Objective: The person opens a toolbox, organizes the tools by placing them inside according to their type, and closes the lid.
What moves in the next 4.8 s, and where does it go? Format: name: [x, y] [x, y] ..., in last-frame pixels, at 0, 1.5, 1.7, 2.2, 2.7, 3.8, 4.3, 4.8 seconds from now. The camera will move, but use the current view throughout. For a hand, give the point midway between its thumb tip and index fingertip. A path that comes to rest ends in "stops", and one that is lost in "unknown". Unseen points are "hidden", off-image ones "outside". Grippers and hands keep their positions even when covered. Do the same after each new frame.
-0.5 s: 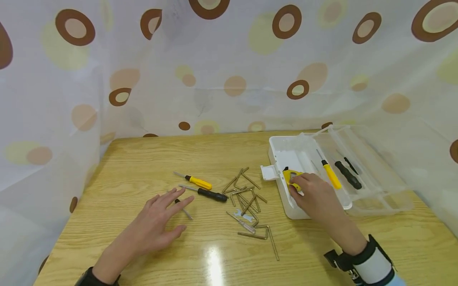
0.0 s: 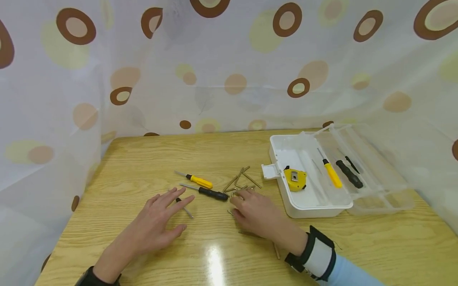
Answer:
small clear-handled screwdriver: hidden [233, 200] [240, 193] [269, 171] [300, 163] [335, 166] [334, 169] [332, 172]
left hand: [197, 209] [193, 209] [193, 208] [188, 204] [191, 201] [198, 205] [201, 206] [177, 192]
right hand: [239, 204] [245, 199] [246, 192] [274, 174] [308, 167] [339, 168] [324, 168] [242, 185]

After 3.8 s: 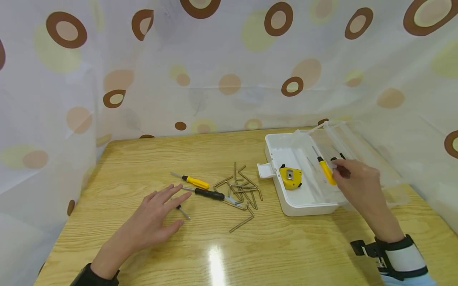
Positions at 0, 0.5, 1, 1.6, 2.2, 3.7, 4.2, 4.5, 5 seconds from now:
black-handled screwdriver: [204, 192] [204, 192] [204, 192] [203, 191] [212, 178] [325, 157] [325, 159] stops
left hand: [194, 206] [197, 207] [173, 193] [158, 189] [163, 191] [214, 207] stops
right hand: [334, 166] [318, 166] [238, 185] [218, 195] [228, 186] [332, 165] [332, 168] [333, 169] [327, 165]

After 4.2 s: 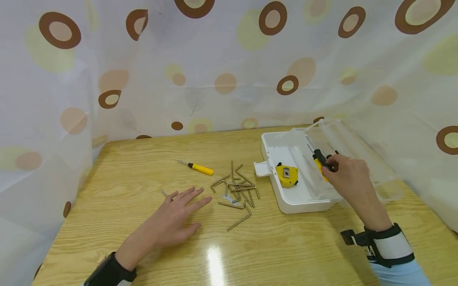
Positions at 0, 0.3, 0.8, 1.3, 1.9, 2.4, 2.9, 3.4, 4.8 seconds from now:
yellow-handled screwdriver: [198, 168] [198, 168] [198, 168] [198, 168] [198, 168] [196, 168] [196, 197] [198, 197] [244, 163]
left hand: [212, 208] [212, 208] [210, 209] [199, 202] [190, 200] [189, 201] [190, 202] [189, 200] [202, 204]
right hand: [328, 166] [329, 166] [322, 162] [266, 172] [219, 183] [211, 182] [211, 196] [211, 199] [255, 171]

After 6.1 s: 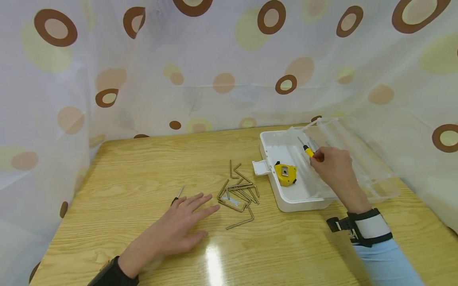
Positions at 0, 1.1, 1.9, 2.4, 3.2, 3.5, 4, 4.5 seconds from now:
thin screwdriver shaft with black collar: [175, 202] hidden [174, 205] [189, 204] [207, 216] [223, 198] [277, 163] [321, 152]
left hand: [220, 216] [199, 204] [155, 187] [156, 188] [159, 191] [163, 191] [188, 201] [205, 213]
right hand: [315, 159] [286, 160] [185, 216] [200, 214] [217, 214] [229, 198] [278, 164] [321, 156]

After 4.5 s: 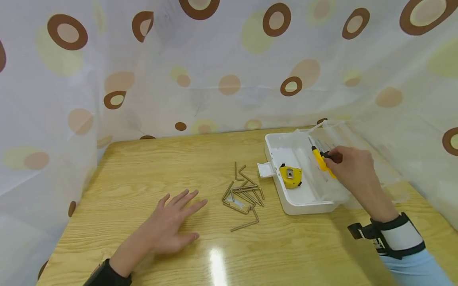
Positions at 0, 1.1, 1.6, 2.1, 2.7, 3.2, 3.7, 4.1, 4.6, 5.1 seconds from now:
thin screwdriver shaft with black collar: [327, 155] [322, 169] stops
long brass hex key: [247, 225] [247, 225] [243, 222] [244, 212] [277, 174] [338, 146] [366, 148] [363, 158] stops
left hand: [209, 214] [207, 213] [204, 213] [196, 209] [185, 199] [192, 200] [206, 209] [211, 215] stops
right hand: [327, 158] [274, 201] [253, 219] [257, 205] [289, 181] [343, 154] [373, 156] [372, 161] [304, 181] [242, 213]

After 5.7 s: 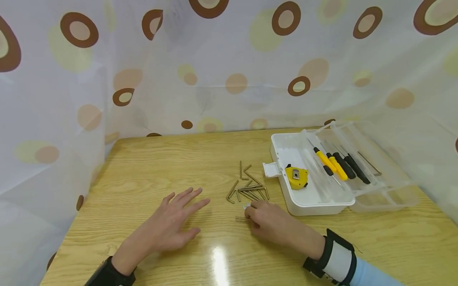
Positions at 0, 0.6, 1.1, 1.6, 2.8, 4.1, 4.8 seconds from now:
long brass hex key: [246, 218] [279, 169] [306, 153] [358, 144] [365, 157] [369, 157] [369, 157]
left hand: [211, 212] [205, 207] [197, 196] [202, 199] [220, 216] [186, 194] [184, 194]
right hand: [257, 216] [284, 173] [315, 159] [362, 151] [365, 160] [249, 206] [255, 200]

